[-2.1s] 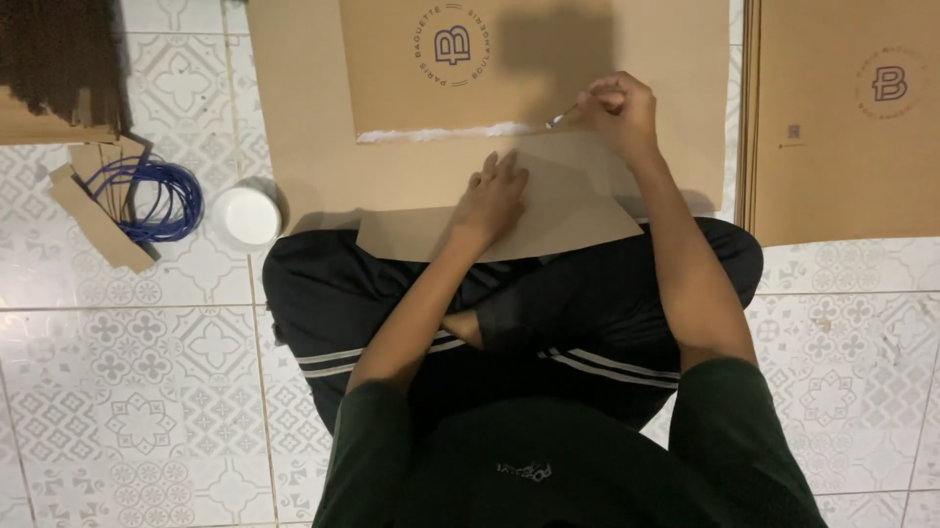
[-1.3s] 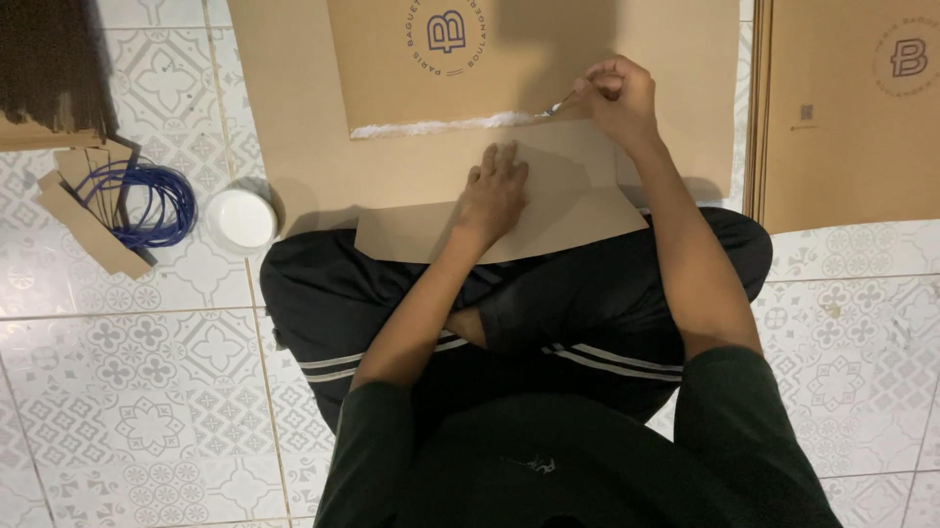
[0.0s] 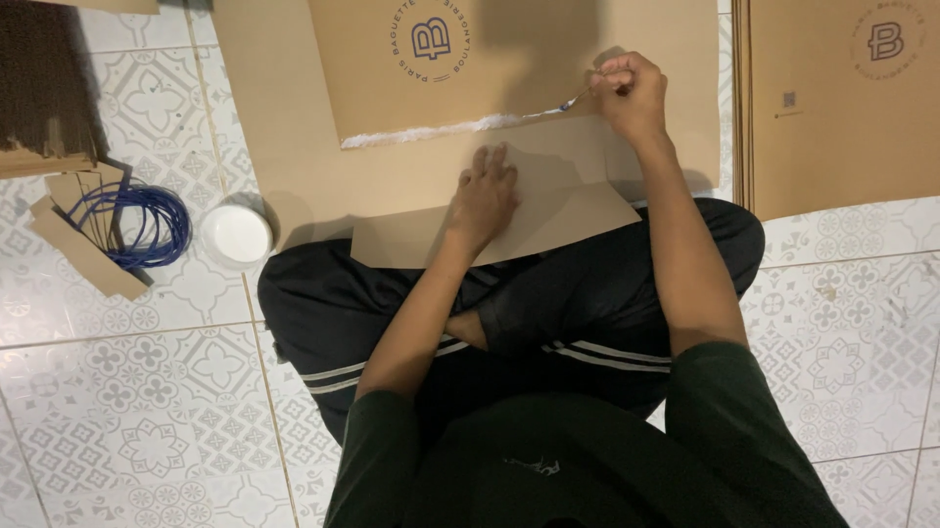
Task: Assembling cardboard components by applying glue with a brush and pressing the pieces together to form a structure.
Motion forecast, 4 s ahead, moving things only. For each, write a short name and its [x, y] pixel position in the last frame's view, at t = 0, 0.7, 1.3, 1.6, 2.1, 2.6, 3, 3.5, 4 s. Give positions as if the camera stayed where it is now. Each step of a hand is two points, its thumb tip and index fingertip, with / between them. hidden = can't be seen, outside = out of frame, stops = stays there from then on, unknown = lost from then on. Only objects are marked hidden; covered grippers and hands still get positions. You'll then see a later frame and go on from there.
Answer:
small glue brush: [582, 94] [593, 94] [603, 95] [607, 93] [597, 90] [549, 108] stops
left hand: [518, 196]/[511, 170] [518, 199]/[510, 172] [518, 197]/[510, 173] [518, 199]/[511, 172] [530, 217]/[515, 177] [543, 212]/[526, 173] stops
right hand: [597, 75]/[601, 72] [621, 73]/[615, 73] [620, 78]/[622, 79] [615, 86]/[615, 86] [609, 79]/[615, 78] [549, 96]/[552, 97] [557, 90]/[561, 90] [556, 94]/[557, 93] [547, 99]/[548, 100]

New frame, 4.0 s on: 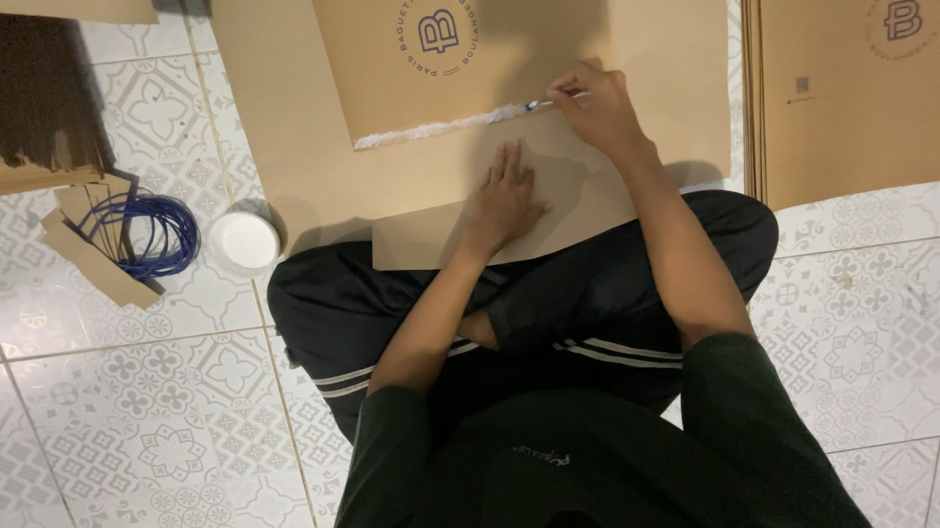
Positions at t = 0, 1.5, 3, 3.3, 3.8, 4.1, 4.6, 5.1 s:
small glue brush: [552, 100] [567, 97] [583, 94] [588, 92] [590, 94] [594, 95] [601, 91] [608, 80]
right hand: [548, 90]/[550, 90] [568, 90]/[576, 91] [582, 81]/[586, 82] [591, 74]/[592, 76] [592, 77]/[596, 82] [598, 76]/[601, 80] [604, 71]/[606, 75] [617, 64]/[620, 72]

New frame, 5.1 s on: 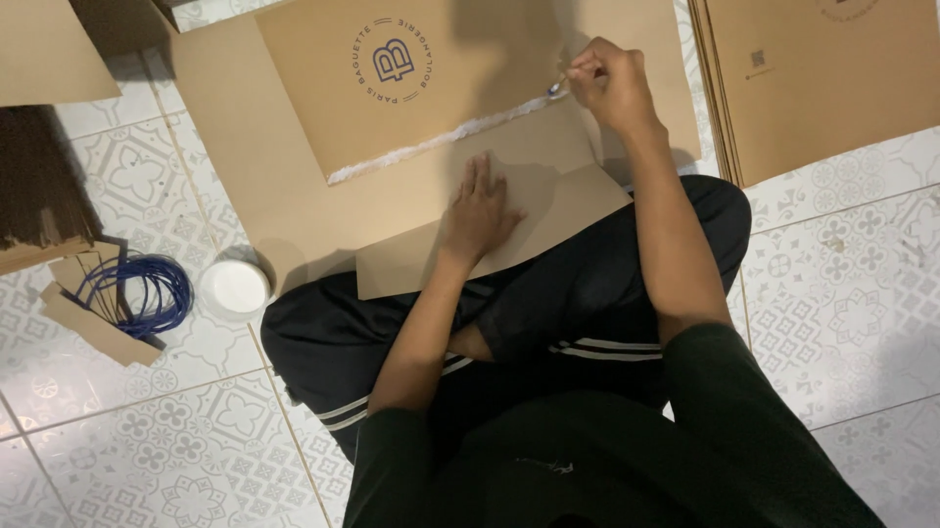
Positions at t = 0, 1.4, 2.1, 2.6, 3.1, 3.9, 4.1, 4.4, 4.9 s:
small glue brush: [564, 81] [569, 81] [580, 71] [579, 75] [579, 80] [540, 77] [460, 127] [285, 236] [249, 287]
left hand: [523, 214]/[501, 178] [523, 212]/[500, 175] [523, 213]/[499, 176] [522, 214]/[499, 176] [522, 213]/[499, 177] [471, 203]/[458, 168] [433, 252]/[415, 207] [330, 326]/[317, 292] [319, 330]/[313, 313]
right hand: [569, 64]/[574, 72] [573, 71]/[579, 70] [590, 58]/[591, 63] [584, 61]/[590, 64] [585, 62]/[590, 67] [562, 49]/[566, 63] [462, 114]/[474, 111] [284, 233]/[294, 225] [249, 288]/[246, 249]

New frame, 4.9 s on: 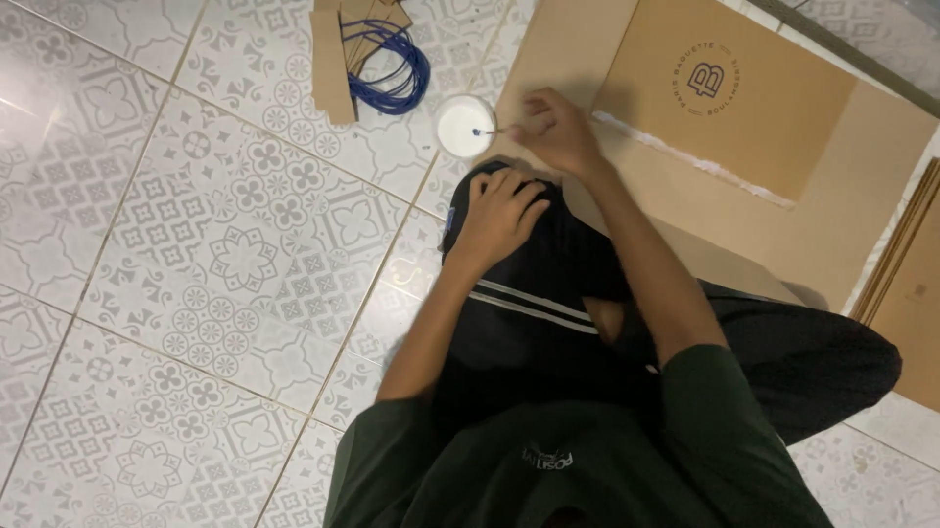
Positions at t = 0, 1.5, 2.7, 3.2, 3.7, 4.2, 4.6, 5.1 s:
brown paper bag with blue logo: [720, 122] [749, 111] [735, 114] [736, 117] [732, 119] [741, 120] stops
left hand: [545, 202]/[542, 188] [698, 187]/[720, 148] [653, 183]/[651, 108] [679, 206]/[682, 159] [661, 204]/[683, 158] [645, 197]/[653, 144] [605, 176]/[595, 110] [606, 157]/[626, 99]
right hand: [508, 131]/[523, 104] [696, 197]/[714, 145] [788, 172]/[823, 154] [683, 200]/[720, 149] [676, 207]/[750, 150] [723, 225]/[801, 165] [799, 255]/[878, 192] [816, 232]/[854, 182]

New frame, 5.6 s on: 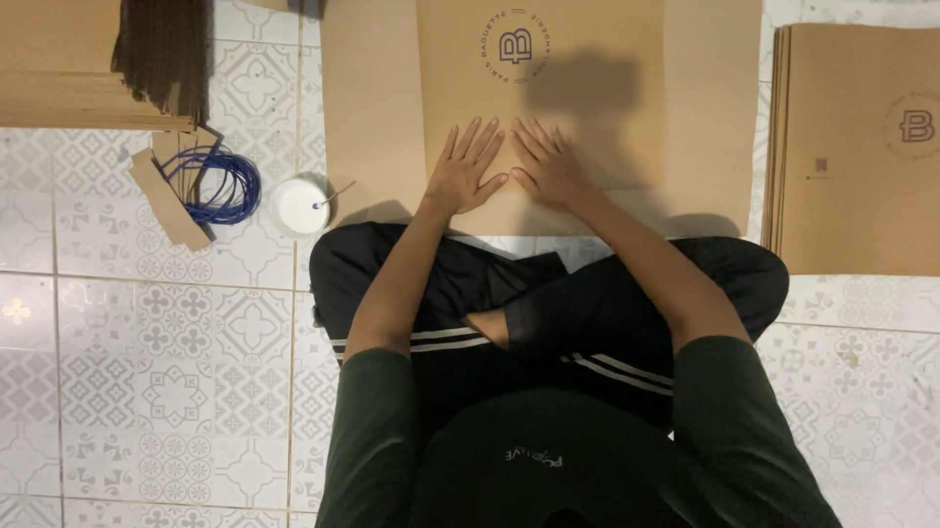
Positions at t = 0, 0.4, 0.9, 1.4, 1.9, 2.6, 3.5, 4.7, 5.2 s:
brown paper bag with blue logo: [542, 81] [540, 82] [531, 109] [525, 96] stops
left hand: [509, 180]/[504, 134] [511, 196]/[502, 134] [512, 221]/[513, 184] [507, 220]/[511, 162] [492, 216]/[503, 160] [493, 218]/[480, 130] [467, 166]/[414, 113] stops
right hand: [513, 170]/[509, 135] [555, 147]/[568, 105] [490, 128]/[486, 99] [445, 57]/[453, 7] [605, 20]/outside [473, 100]/[471, 62] [426, 154]/[415, 89] [622, 128]/[656, 48] [475, 146]/[480, 79]

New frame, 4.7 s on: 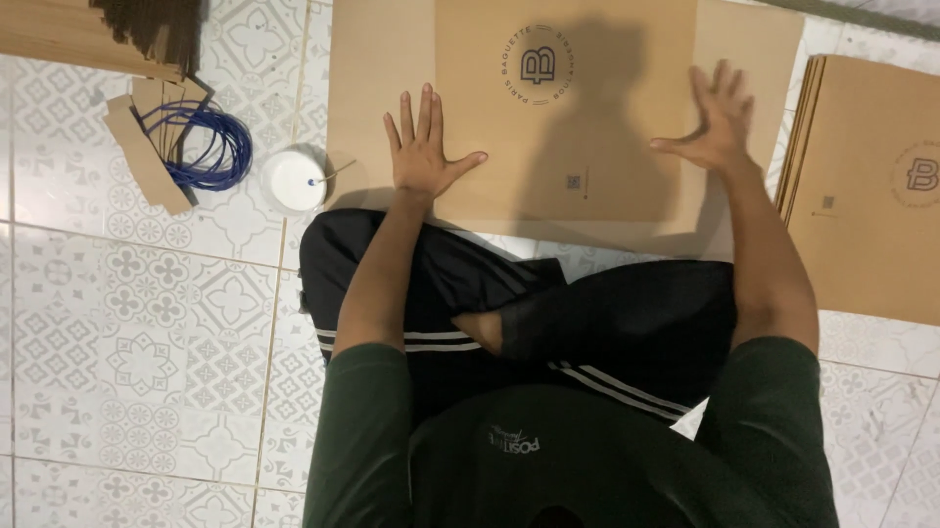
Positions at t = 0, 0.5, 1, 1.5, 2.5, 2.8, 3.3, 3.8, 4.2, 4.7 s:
left hand: [486, 158]/[436, 94] [486, 159]/[435, 93] [489, 155]/[440, 93] [481, 148]/[485, 108] [489, 162]/[439, 96] [488, 163]/[425, 95] [490, 164]/[429, 97] [491, 163]/[426, 94] [471, 161]/[424, 102] [456, 188]/[434, 120]
right hand: [649, 144]/[696, 64] [493, 142]/[508, 69] [479, 171]/[474, 132] [475, 183]/[473, 143] [559, 176]/[545, 149] [452, 141]/[432, 112] [641, 175]/[619, 153] [610, 175]/[593, 151] [446, 147]/[420, 121] [441, 175]/[435, 126]

